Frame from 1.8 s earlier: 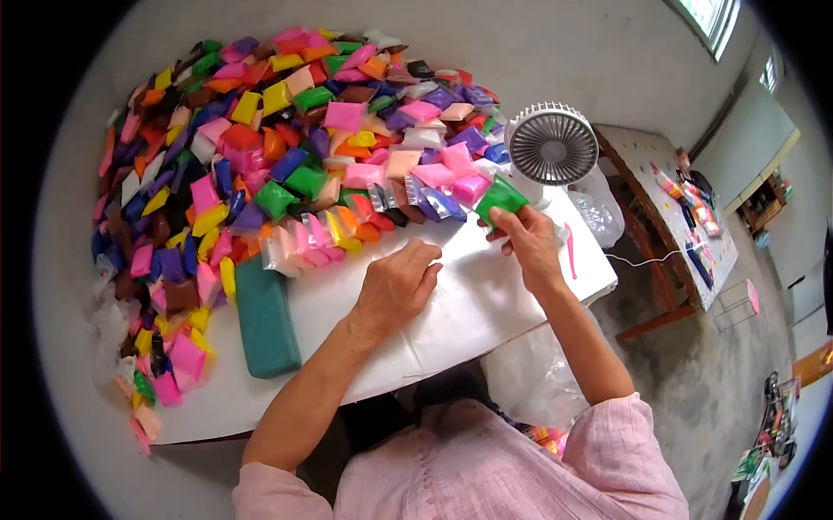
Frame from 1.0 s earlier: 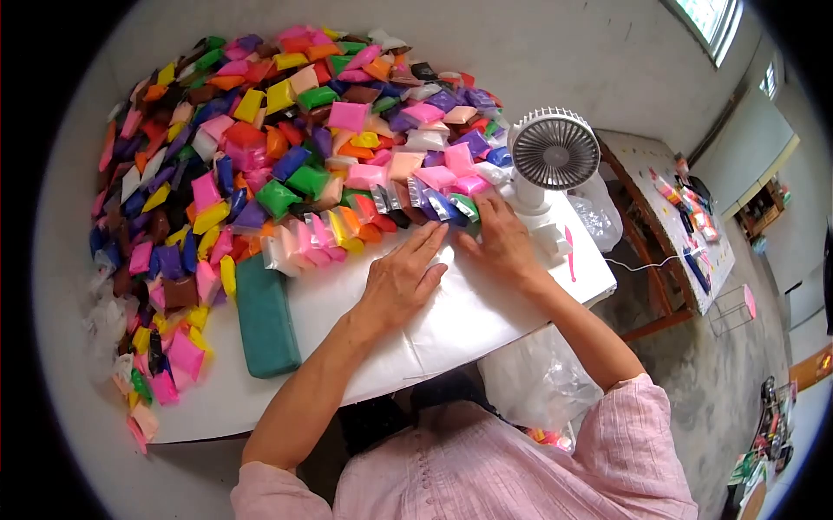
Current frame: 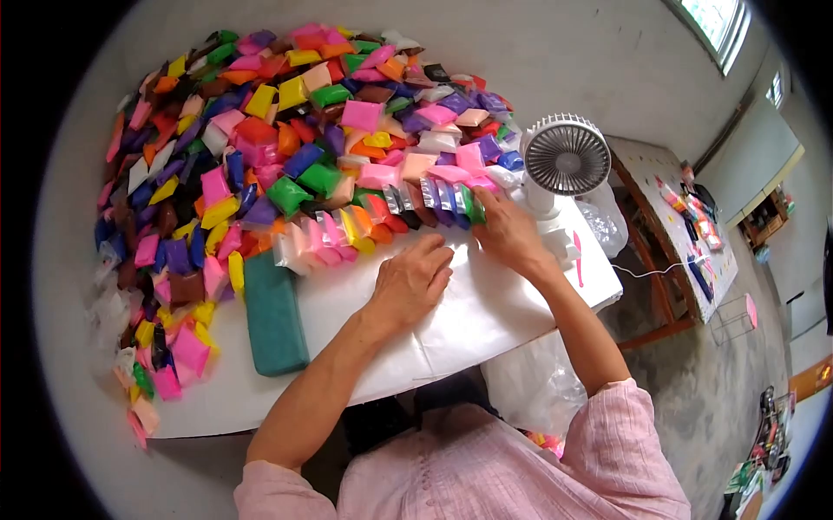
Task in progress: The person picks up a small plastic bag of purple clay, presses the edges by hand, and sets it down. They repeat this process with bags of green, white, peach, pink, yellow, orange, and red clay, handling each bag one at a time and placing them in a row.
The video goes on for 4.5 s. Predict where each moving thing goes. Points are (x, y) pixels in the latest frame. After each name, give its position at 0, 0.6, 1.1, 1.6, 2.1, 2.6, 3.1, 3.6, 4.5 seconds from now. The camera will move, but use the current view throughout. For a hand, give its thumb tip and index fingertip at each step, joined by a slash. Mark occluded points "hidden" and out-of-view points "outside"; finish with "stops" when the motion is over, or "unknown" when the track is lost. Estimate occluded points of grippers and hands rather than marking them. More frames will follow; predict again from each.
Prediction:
white clay bag: (138, 174) (138, 174) (138, 174) (138, 174) (138, 174) (138, 174) (138, 174) (138, 174) (103, 192)
left hand: (447, 274)/(448, 258) (447, 273)/(447, 257) (447, 273)/(448, 258) (445, 271)/(446, 260) (442, 270)/(441, 267) (443, 280)/(442, 273) (445, 283)/(440, 278) (298, 255)/(308, 231) (91, 206)/(91, 203)
right hand: (477, 225)/(478, 191) (466, 228)/(482, 204) (461, 223)/(481, 199) (468, 225)/(485, 196) (467, 230)/(477, 228) (453, 282)/(464, 279) (454, 283)/(464, 278) (456, 284)/(464, 281) (450, 280)/(462, 279)

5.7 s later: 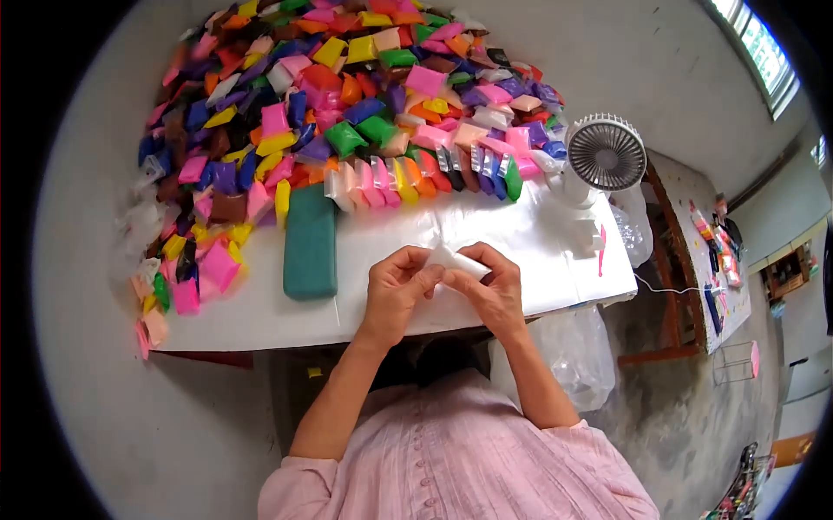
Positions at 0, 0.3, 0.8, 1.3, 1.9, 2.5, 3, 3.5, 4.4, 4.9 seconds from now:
white clay bag: (452, 264) (451, 263) (448, 267) (438, 268) (443, 250) (435, 249) (441, 249) (461, 248) stops
left hand: (439, 266)/(439, 260) (443, 271)/(437, 270) (443, 265)/(441, 272) (439, 262)/(445, 262) (443, 260)/(439, 278) (441, 264)/(445, 269) (442, 269)/(432, 287) (446, 271)/(435, 256) (436, 269)/(443, 273) (445, 280)/(438, 273)
right hand: (446, 270)/(455, 270) (446, 273)/(458, 272) (452, 259)/(467, 272) (450, 253)/(455, 269) (458, 253)/(463, 278) (451, 251)/(449, 266) (446, 251)/(458, 243) (467, 250)/(459, 254) (450, 244)/(451, 241) (454, 239)/(460, 227)

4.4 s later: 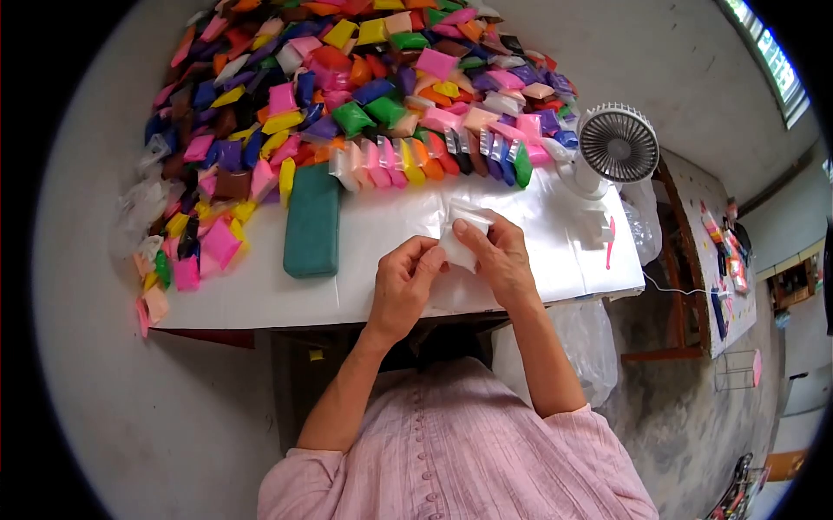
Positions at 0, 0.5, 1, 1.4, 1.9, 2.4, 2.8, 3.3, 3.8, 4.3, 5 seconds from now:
white clay bag: (463, 238) (466, 237) (463, 240) (460, 245) (463, 240) (448, 246) (366, 214) (338, 200) stops
left hand: (439, 251)/(446, 256) (448, 262)/(441, 255) (442, 256)/(439, 255) (446, 261)/(439, 259) (446, 268)/(444, 272) (415, 270)/(409, 258) (357, 278)/(350, 263) (355, 277)/(354, 264) (359, 277)/(357, 267) (322, 282)/(322, 267) (195, 175)/(192, 187)
right hand: (454, 225)/(456, 223) (459, 222)/(466, 210) (475, 266)/(488, 263) (474, 259)/(486, 263) (480, 267)/(491, 279) (451, 251)/(428, 240) (362, 246)/(368, 202) (352, 232)/(348, 179) (355, 221)/(359, 193) (366, 249)/(379, 239) (370, 248)/(380, 242)

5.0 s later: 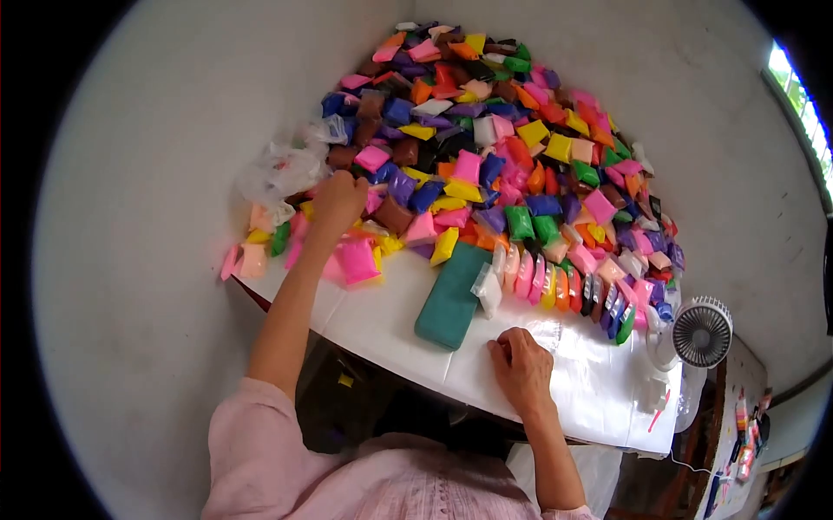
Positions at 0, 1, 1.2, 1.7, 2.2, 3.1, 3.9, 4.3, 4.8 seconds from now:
peach clay bag: hidden hidden hidden (361, 159) (346, 154) (548, 340) (555, 369) (554, 369) (548, 369)
left hand: (360, 181)/(348, 188) (370, 160)/(365, 167) (382, 170)/(369, 170) (365, 155)/(356, 146) (335, 151)/(328, 145) (541, 342)/(538, 311) (554, 367)/(546, 373) (549, 369)/(534, 379) (547, 359)/(543, 365)
right hand: (494, 344)/(505, 344) (494, 346)/(506, 345) (495, 346)/(506, 344) (496, 347)/(506, 346) (496, 346)/(506, 346) (544, 350)/(557, 340) (564, 374)/(562, 381) (564, 369)/(560, 386) (562, 360)/(564, 366)

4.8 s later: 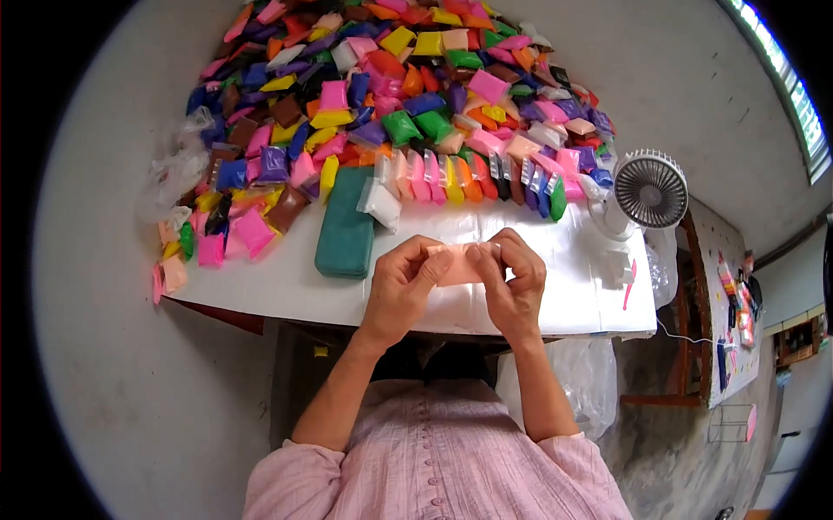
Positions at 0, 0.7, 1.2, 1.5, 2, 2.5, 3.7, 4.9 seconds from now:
peach clay bag: (458, 264) (461, 254) (470, 262) (472, 264) (467, 261) (464, 262) (424, 220) (401, 205)
left hand: (450, 253)/(451, 262) (441, 258)/(446, 257) (453, 268)/(459, 271) (455, 281)/(455, 270) (453, 274)/(448, 271) (459, 280)/(452, 278) (406, 271)/(404, 267) (377, 274)/(379, 265)
right hand: (471, 249)/(479, 256) (467, 256)/(471, 237) (481, 238)/(480, 233) (481, 236)/(474, 242) (495, 273)/(504, 273) (480, 283)/(492, 284) (422, 231)/(437, 228) (416, 236)/(424, 219)

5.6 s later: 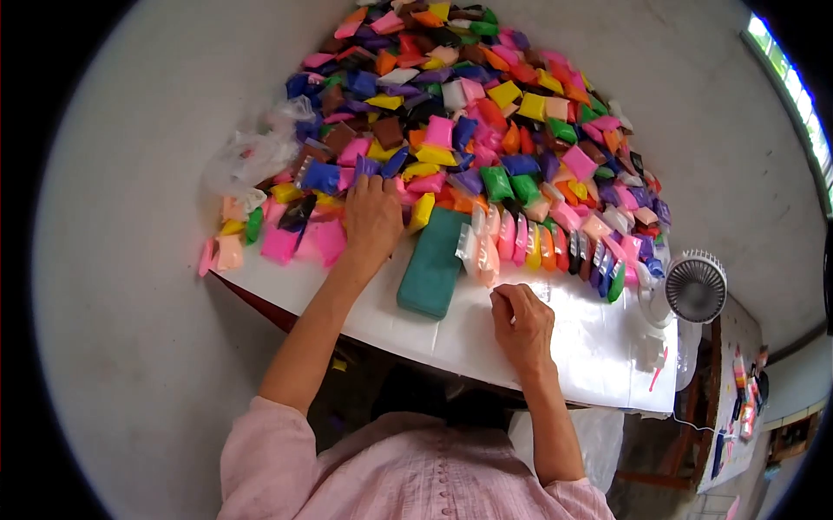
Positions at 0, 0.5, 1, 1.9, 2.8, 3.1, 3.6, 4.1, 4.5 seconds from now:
pink clay bag: (394, 191) (398, 177) (528, 302) (541, 320) (544, 325) (545, 333) (538, 326) (547, 324) (543, 320)
left hand: (391, 200)/(389, 191) (394, 188)/(388, 176) (525, 316)/(527, 306) (541, 333)/(543, 324) (536, 328)/(541, 328) (538, 334)/(543, 331) (538, 342)/(535, 320) (536, 338)/(534, 329) (537, 332)/(533, 334)
right hand: (497, 298)/(501, 294) (498, 297)/(501, 294) (530, 322)/(542, 302) (549, 311)/(540, 319) (563, 345)/(575, 319) (561, 324)/(562, 312) (547, 332)/(566, 315) (559, 324)/(560, 310) (545, 320)/(551, 306)

